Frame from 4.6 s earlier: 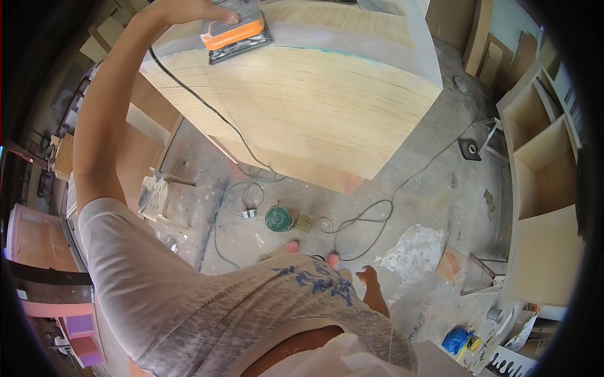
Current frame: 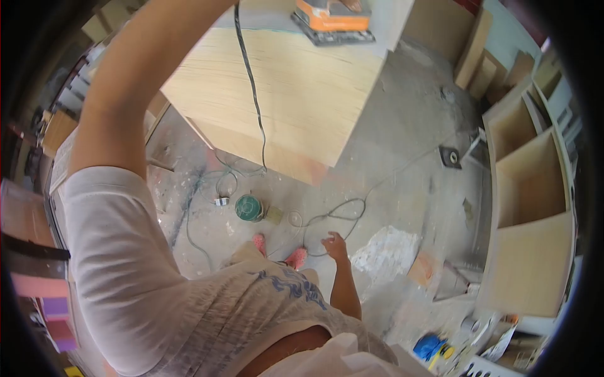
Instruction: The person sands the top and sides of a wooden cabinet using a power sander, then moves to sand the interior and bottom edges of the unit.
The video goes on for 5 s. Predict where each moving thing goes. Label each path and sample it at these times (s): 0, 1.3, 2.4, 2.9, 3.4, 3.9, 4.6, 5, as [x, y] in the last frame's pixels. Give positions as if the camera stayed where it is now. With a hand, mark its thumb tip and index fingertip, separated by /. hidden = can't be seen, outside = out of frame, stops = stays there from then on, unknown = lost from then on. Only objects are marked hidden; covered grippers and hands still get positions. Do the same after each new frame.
orange and grey power sander: hidden [208, 59] [156, 63] [142, 69] [141, 67] [139, 64] [142, 51] [153, 62]

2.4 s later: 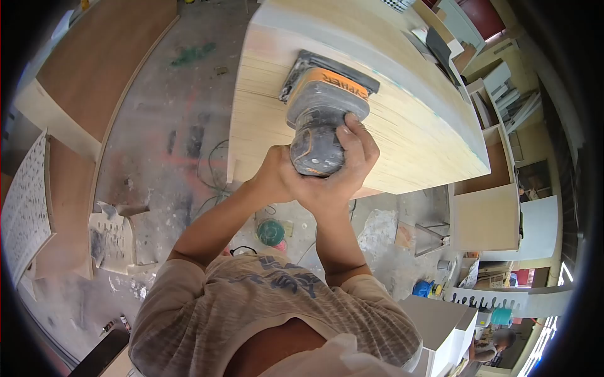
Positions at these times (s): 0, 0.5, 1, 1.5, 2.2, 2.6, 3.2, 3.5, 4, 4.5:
orange and grey power sander: [324, 108] [247, 99] [233, 89] [234, 82] [331, 81] [299, 96] [289, 93] [298, 98] [291, 94] [282, 90]
left hand: [315, 172]/[317, 152] [281, 160]/[283, 139] [278, 157]/[281, 137] [273, 160]/[277, 143] [301, 160]/[310, 138] [299, 178]/[308, 140] [267, 93]/[314, 104] [286, 101]/[323, 112] [272, 99]/[316, 106] [264, 88]/[303, 100]
right hand: [288, 146]/[344, 121] [229, 142]/[216, 113] [216, 138]/[189, 114] [212, 135]/[188, 99] [280, 119]/[351, 76] [269, 153]/[314, 108] [291, 139]/[282, 114] [299, 139]/[293, 119] [292, 137]/[284, 117] [274, 132]/[292, 113]

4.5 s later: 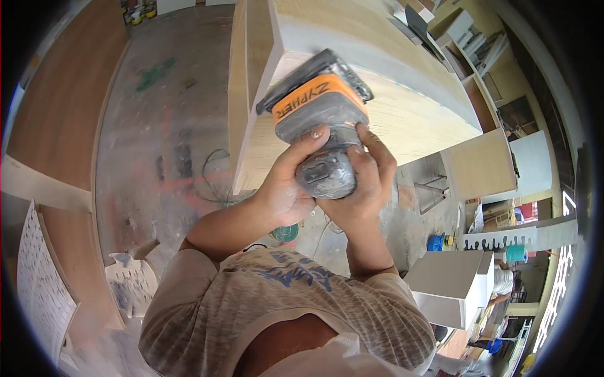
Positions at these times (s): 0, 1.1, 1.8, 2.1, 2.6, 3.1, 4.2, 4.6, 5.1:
orange and grey power sander: [319, 118] [260, 112] [305, 115] [319, 115] [314, 116] [329, 112] [374, 114] [415, 122] [333, 118]
black sander power cord: hidden hidden hidden hidden hidden hidden hidden [357, 202] [330, 198]
left hand: [305, 122]/[338, 124] [186, 139]/[261, 113] [248, 119]/[321, 116] [276, 116]/[334, 122] [267, 123]/[323, 125] [306, 107]/[351, 121] [343, 210]/[338, 173] [253, 49]/[253, 21] outside
right hand: [314, 158]/[341, 145] [265, 158]/[268, 131] [303, 160]/[325, 131] [307, 160]/[347, 134] [296, 161]/[350, 142] [316, 156]/[386, 133] [345, 147]/[418, 145] [389, 144]/[452, 153] [304, 154]/[384, 148]

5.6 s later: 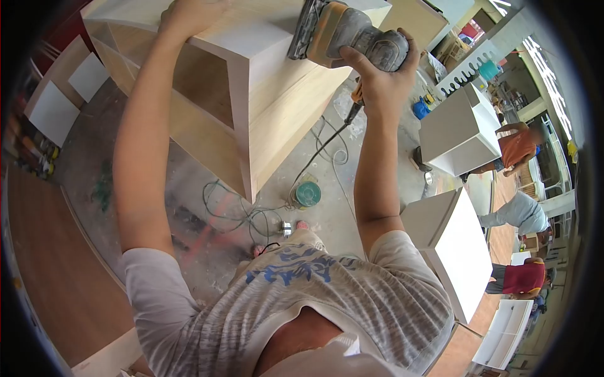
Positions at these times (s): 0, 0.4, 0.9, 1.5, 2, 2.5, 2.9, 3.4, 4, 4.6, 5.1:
orange and grey power sander: [344, 38] [293, 112] [345, 68] [333, 58] [355, 39] [345, 49] [361, 31] [343, 53] [381, 24] [346, 52] [350, 47]
black sander power cord: [321, 149] hidden hidden hidden [359, 110] [356, 111] [353, 105] [352, 100] [352, 96] [352, 103] [353, 112]
left hand: [222, 6]/outside [211, 2]/outside [218, 2]/outside [212, 13]/outside [215, 12]/outside [209, 9]/outside [207, 12]/outside [205, 9]/outside [199, 5]/outside [211, 10]/outside [218, 12]/outside
right hand: [341, 51]/[396, 33] [283, 147]/[333, 105] [326, 97]/[371, 67] [337, 86]/[363, 61] [345, 53]/[398, 30] [339, 71]/[383, 45] [365, 39]/[401, 24] [347, 80]/[369, 56] [392, 22]/[414, 20] [348, 74]/[376, 50] [348, 67]/[384, 48]

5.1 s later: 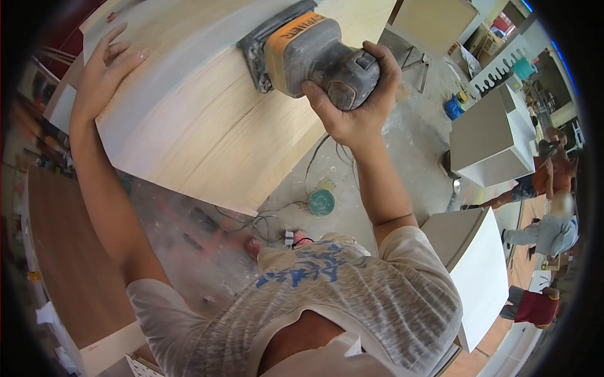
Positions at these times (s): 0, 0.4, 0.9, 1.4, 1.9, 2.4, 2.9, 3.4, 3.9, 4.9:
orange and grey power sander: [307, 57] [302, 65] [318, 18] [232, 142] [234, 148] [223, 117] [203, 176] [195, 177] [187, 183] hidden
black sander power cord: [311, 162] [304, 168] [307, 150] hidden hidden hidden hidden hidden hidden hidden
left hand: [140, 50]/[126, 24] [139, 50]/[125, 22] [136, 46]/[124, 23] [141, 55]/[119, 25] [140, 53]/[118, 27] [134, 36]/[118, 23] [140, 43]/[118, 24] [144, 45]/[120, 24] [145, 45]/[122, 25] unknown
right hand: [309, 88]/[364, 49] [305, 93]/[362, 54] [319, 36]/[397, 7] [250, 177]/[272, 142] [254, 177]/[275, 143] [220, 156]/[252, 87] [237, 208]/[218, 214] [224, 207]/[210, 207] [221, 209]/[207, 208] unknown

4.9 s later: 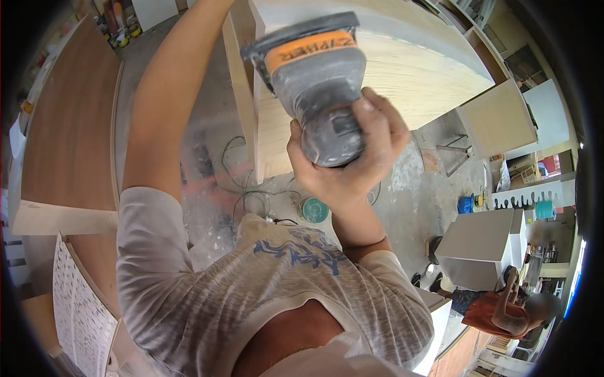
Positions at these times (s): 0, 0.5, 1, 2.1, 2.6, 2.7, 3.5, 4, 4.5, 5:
orange and grey power sander: hidden [269, 90] [365, 83] [309, 145] [345, 145] [331, 150] [266, 177] [269, 194] [272, 184] [253, 191]
black sander power cord: hidden hidden [274, 169] hidden [304, 216] [292, 222] [262, 213] [296, 173] [294, 167] [270, 182]

